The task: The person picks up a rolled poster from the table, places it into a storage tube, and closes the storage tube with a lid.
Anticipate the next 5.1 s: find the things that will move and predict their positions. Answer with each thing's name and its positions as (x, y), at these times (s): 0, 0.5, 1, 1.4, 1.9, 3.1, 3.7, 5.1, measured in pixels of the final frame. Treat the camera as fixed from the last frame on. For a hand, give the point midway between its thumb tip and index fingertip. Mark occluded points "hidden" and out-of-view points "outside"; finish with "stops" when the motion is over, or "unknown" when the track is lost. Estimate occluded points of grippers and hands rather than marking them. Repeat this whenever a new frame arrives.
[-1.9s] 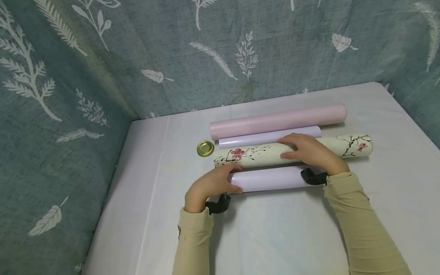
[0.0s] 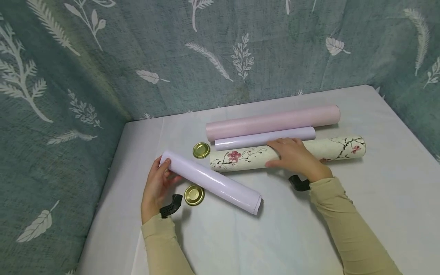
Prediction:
rolled pale lavender poster: (211, 182) (212, 186) (197, 179) (185, 172) (168, 167) (171, 164) (167, 163) (173, 165)
cream floral storage tube: (288, 154) (289, 156) (292, 155) (299, 151) (302, 150) (298, 149) (298, 149) (297, 155)
left hand: (165, 156) (167, 158) (156, 159) (142, 161) (126, 169) (130, 168) (138, 161) (149, 159)
right hand: (259, 153) (250, 160) (254, 158) (260, 154) (262, 153) (261, 151) (260, 153) (259, 158)

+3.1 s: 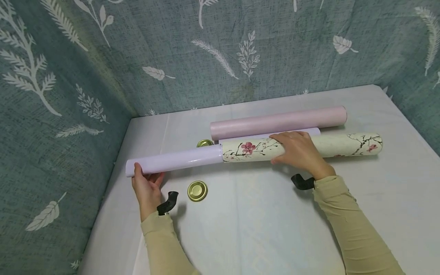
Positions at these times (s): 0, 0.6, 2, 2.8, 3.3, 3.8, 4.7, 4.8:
rolled pale lavender poster: (175, 160) (171, 159) (177, 161) (186, 164) (190, 165) (197, 165) (203, 164) (203, 164)
cream floral storage tube: (302, 147) (302, 148) (302, 153) stops
left hand: (135, 163) (143, 157) (154, 155) (143, 157) (145, 157) (151, 157) (159, 157) (158, 157)
right hand: (265, 149) (265, 151) (263, 156) (264, 160) stops

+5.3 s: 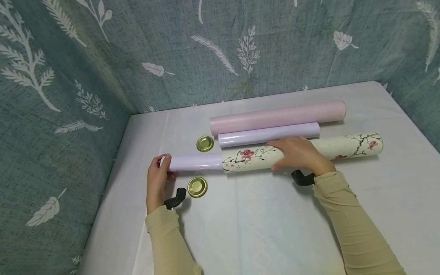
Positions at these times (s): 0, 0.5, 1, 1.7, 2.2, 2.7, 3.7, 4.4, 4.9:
left hand: (163, 155) (168, 156) (171, 156) (178, 157) (180, 157) (186, 162) (193, 160) (197, 159) (200, 163)

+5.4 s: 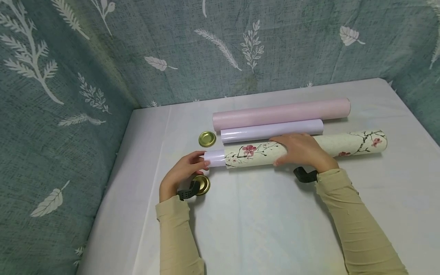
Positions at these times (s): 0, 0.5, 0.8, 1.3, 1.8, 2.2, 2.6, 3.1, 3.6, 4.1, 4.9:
left hand: (203, 158) (209, 159) (211, 158) (213, 158) (218, 159) (220, 158) (222, 158) (223, 158) (223, 157) (207, 160) (194, 170)

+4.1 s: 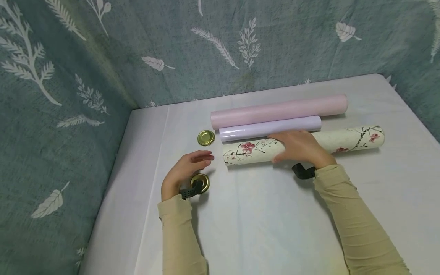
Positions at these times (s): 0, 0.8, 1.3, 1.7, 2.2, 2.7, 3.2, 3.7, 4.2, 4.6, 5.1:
gold metal lid: (200, 183) (200, 182) (199, 172) (198, 167) (198, 164) (200, 161) (200, 157) (206, 156) (208, 156) (209, 155) (212, 154)
left hand: (206, 159) (193, 169) (190, 162) (188, 158) (196, 159) (197, 158) (199, 154) (205, 154) (202, 155) (201, 160) (203, 162)

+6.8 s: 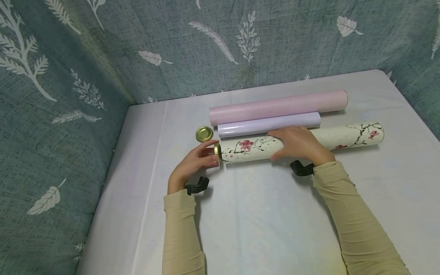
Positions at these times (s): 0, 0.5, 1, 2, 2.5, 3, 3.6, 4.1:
left hand: (213, 150) (215, 150) (215, 149) (217, 150) (214, 151) (208, 141) (213, 133) (215, 134)
right hand: (263, 147) (263, 147) (262, 146) (261, 147) (261, 148) (262, 143) (266, 127) (260, 107)

